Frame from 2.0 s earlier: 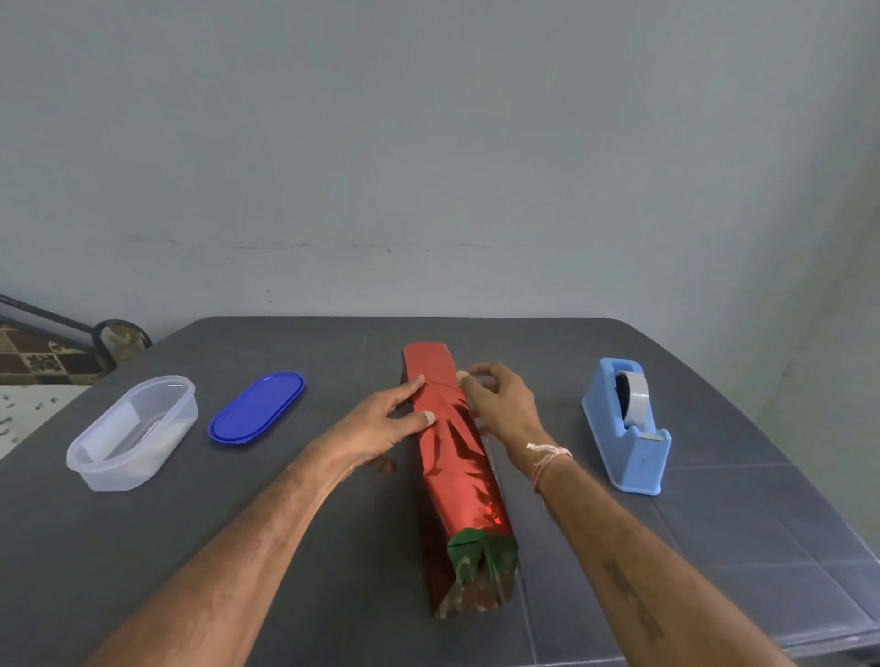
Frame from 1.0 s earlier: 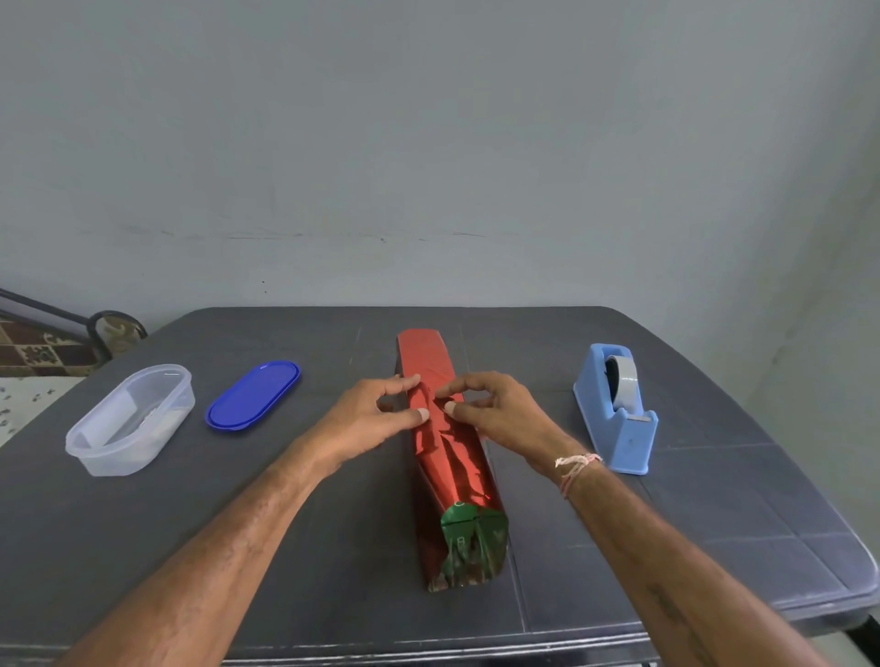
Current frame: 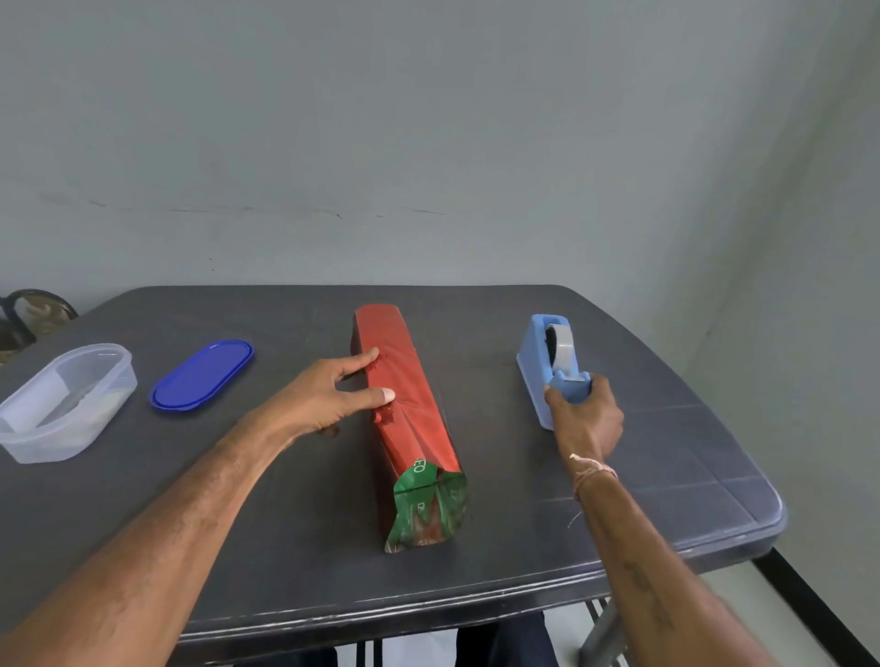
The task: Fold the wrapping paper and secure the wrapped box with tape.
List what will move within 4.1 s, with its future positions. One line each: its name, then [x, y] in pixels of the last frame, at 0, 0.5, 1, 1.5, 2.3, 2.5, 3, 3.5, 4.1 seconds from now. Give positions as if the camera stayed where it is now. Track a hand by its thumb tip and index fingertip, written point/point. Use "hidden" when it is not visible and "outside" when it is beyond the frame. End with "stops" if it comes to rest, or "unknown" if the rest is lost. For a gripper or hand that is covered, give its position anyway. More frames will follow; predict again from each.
light blue tape dispenser: [553, 370] [510, 365] stops
piece of clear tape: hidden hidden hidden hidden [529, 379] [529, 380] [529, 385] [529, 388] [479, 363]
right hand: [551, 387]/[576, 380] [527, 362]/[538, 371] [524, 359]/[535, 364] [522, 364]/[531, 365] [526, 385]/[535, 392] [530, 383]/[530, 399] [528, 386]/[525, 399] [529, 390]/[525, 402] [484, 367]/[475, 385]

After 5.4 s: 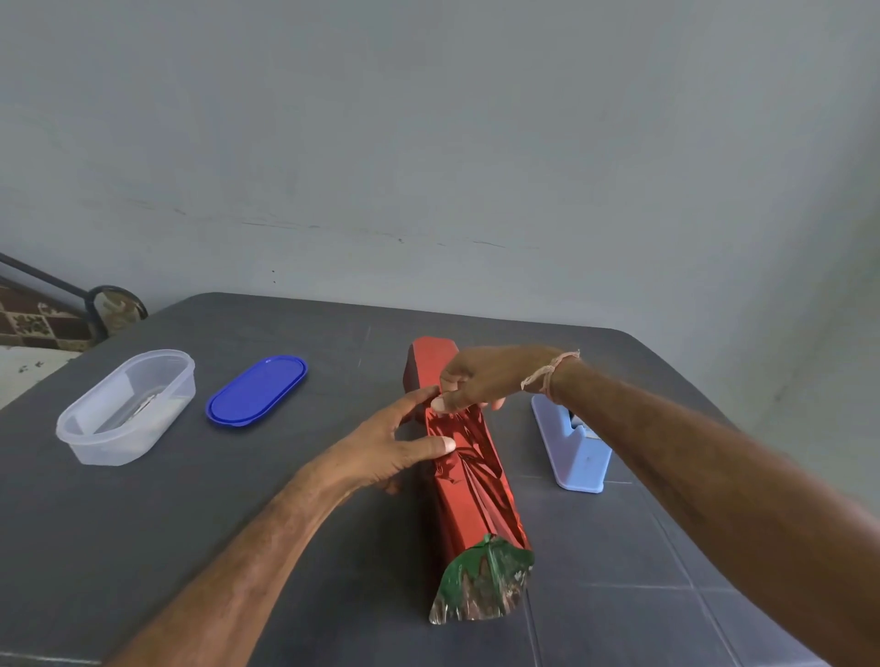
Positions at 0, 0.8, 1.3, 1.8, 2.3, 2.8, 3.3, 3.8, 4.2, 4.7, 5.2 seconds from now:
right hand: [431, 405]/[450, 407] [450, 399]/[463, 378] [439, 401]/[469, 385] [457, 397]/[477, 394] [433, 397]/[471, 383] [505, 390]/[523, 380] [597, 415]/[604, 432] [585, 427]/[598, 435] [590, 422]/[593, 429] [595, 435]/[596, 444] [602, 439]/[599, 448]

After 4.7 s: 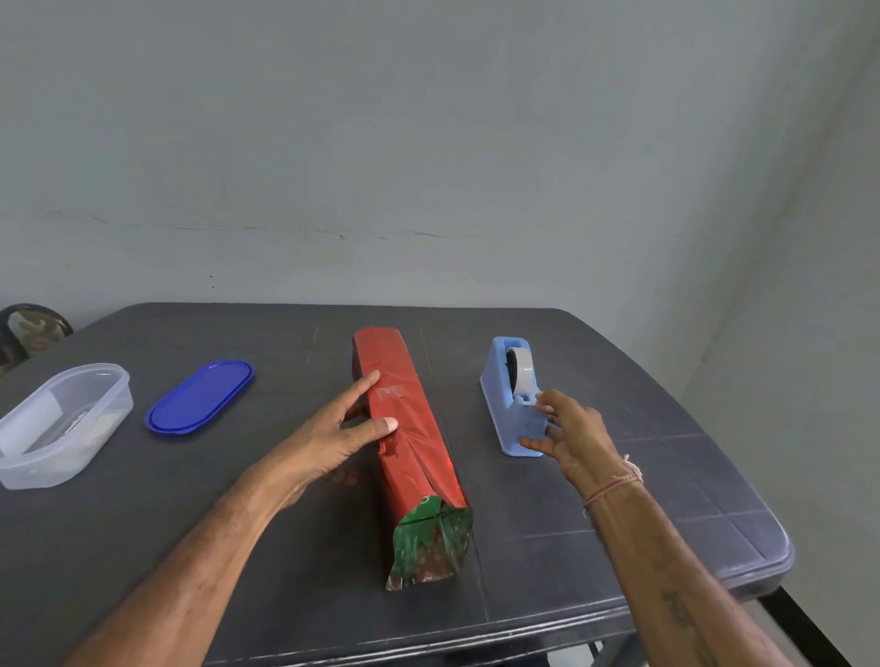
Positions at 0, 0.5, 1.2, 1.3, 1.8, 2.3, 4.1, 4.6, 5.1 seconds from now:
piece of clear tape: [533, 399] [532, 405] [535, 413] [534, 414] [531, 426] [473, 392] [384, 433] [393, 432] [400, 431]
left hand: [396, 415]/[377, 364] [397, 416]/[380, 364] [396, 417]/[380, 366] [397, 417]/[380, 365] [396, 418]/[381, 367] [397, 416]/[388, 390] [411, 442]/[392, 391] stops
right hand: [531, 403]/[533, 411] [538, 406]/[535, 414] [532, 416]/[531, 426] [532, 418]/[530, 429] [528, 431]/[528, 443] [474, 396]/[471, 411] [465, 382]/[460, 376] unknown

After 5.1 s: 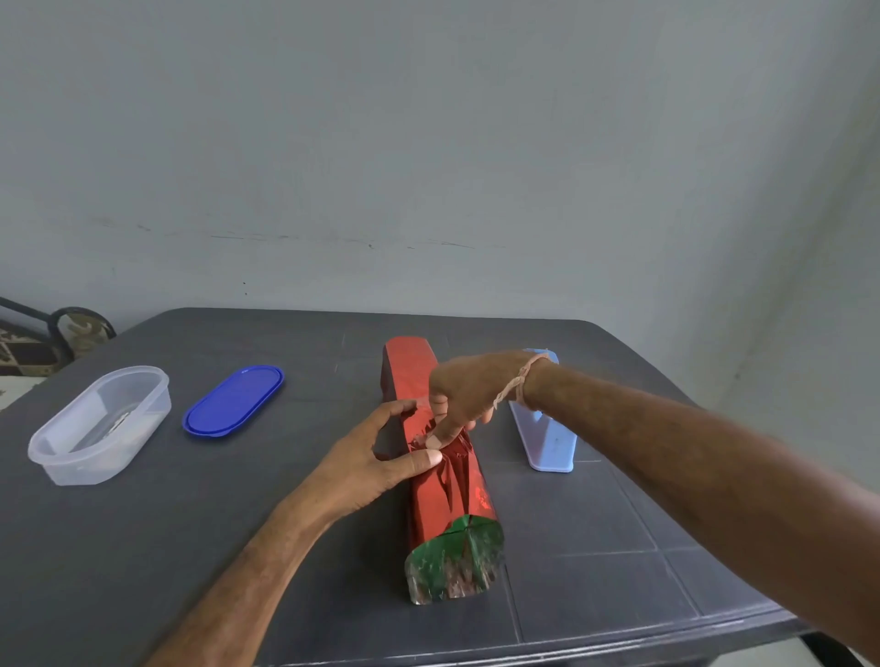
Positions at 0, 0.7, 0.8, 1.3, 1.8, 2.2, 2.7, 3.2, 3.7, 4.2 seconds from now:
piece of clear tape: hidden hidden hidden hidden hidden hidden hidden [566, 404] [559, 414] [563, 423]
left hand: [444, 454]/[421, 396] [440, 453]/[420, 398] [440, 453]/[420, 399] [437, 443]/[424, 396] [422, 424]/[422, 398] stops
right hand: [449, 433]/[454, 419] [443, 421]/[448, 415] [421, 423]/[447, 414] [456, 394]/[466, 391] [556, 399]/[567, 412] [555, 409]/[570, 411] [562, 401]/[561, 408] [571, 405]/[571, 411] [563, 419]/[566, 423] [564, 431]/[567, 433]

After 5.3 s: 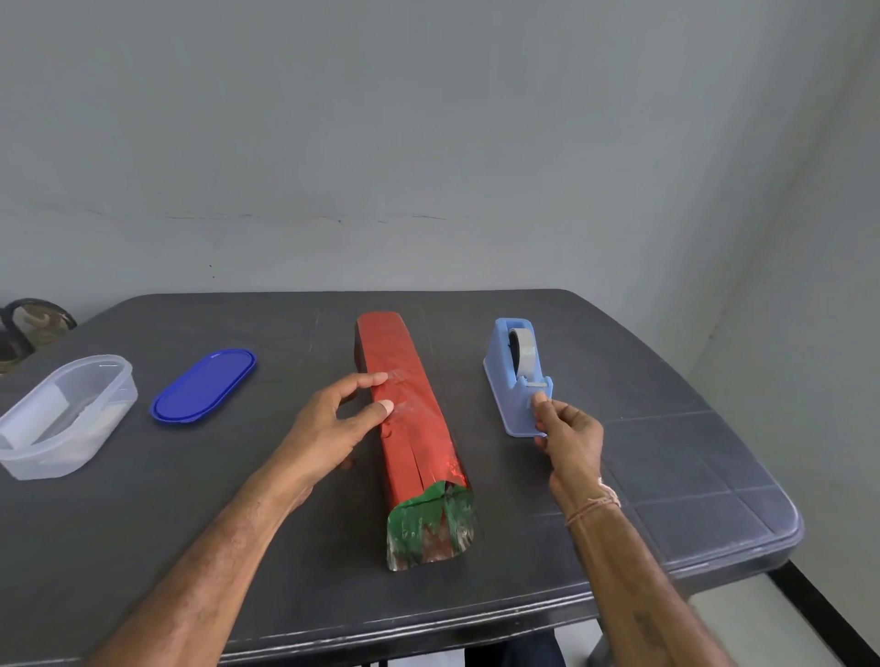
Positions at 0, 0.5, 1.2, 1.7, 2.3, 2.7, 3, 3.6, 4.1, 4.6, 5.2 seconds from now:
box wrapped in red foil paper: [410, 425] [412, 425] [413, 425] [410, 417] [408, 408] [406, 405] [405, 405] [407, 405] [406, 404] [405, 404] [410, 420]
piece of clear tape: [539, 393] [533, 408] [413, 330] [398, 327] [379, 317] [369, 320] [365, 325] [370, 333] [372, 331] [371, 328] [380, 331]
left hand: [392, 397]/[391, 367] [396, 397]/[394, 369] [380, 369]/[389, 365] [376, 349]/[379, 330] [380, 348]/[378, 324] [382, 348]/[374, 326] [384, 348]/[374, 325] [382, 352]/[376, 325] [381, 354]/[378, 327] [380, 348]/[376, 320] [383, 348]/[374, 318]
right hand: [537, 395]/[533, 407] [531, 413]/[524, 425] [418, 344]/[419, 351] [406, 338]/[408, 347] [387, 323]/[397, 332] [371, 329]/[386, 336] [369, 335]/[387, 340] [370, 345]/[386, 337] [374, 347]/[399, 337] [374, 337]/[403, 334] [395, 338]/[415, 337]

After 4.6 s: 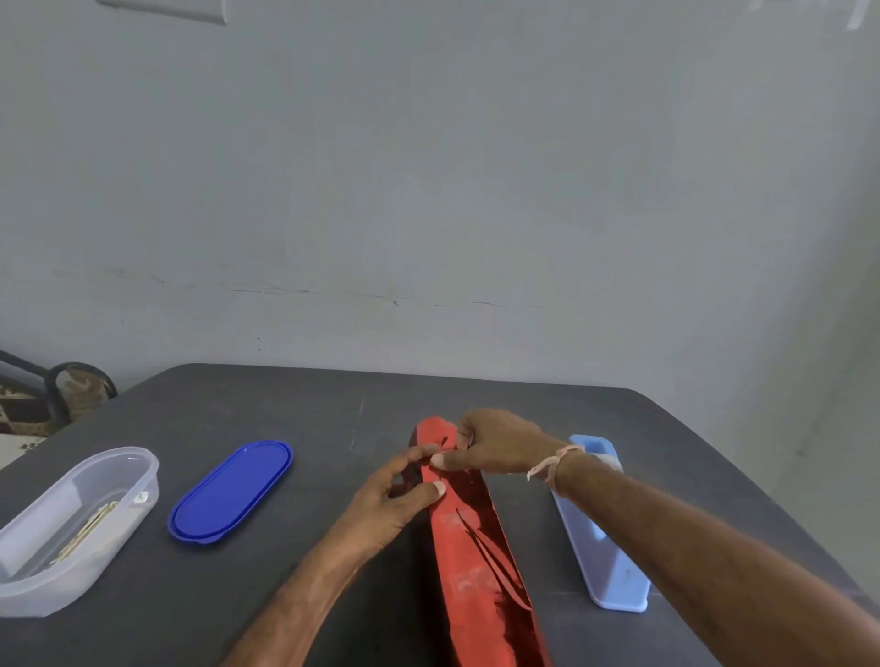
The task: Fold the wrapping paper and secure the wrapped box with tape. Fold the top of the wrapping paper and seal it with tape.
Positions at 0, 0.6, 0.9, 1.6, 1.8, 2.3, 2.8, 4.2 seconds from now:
box wrapped in red foil paper: [472, 560] [474, 580] [475, 581] [464, 582] [446, 588] [447, 569] [487, 532] [509, 549]
left hand: [444, 478]/[440, 440] [447, 479]/[437, 435] [447, 475]/[398, 430] [433, 484]/[434, 486] [423, 459]/[438, 497] [429, 482]/[437, 477] [462, 495]/[435, 419] [484, 486]/[465, 426]
right hand: [434, 456]/[465, 451] [461, 465]/[481, 459] [469, 473]/[485, 469] [483, 484]/[476, 472] [447, 504]/[447, 467] [484, 474]/[475, 462] [518, 495]/[527, 419] [575, 440]/[609, 370]

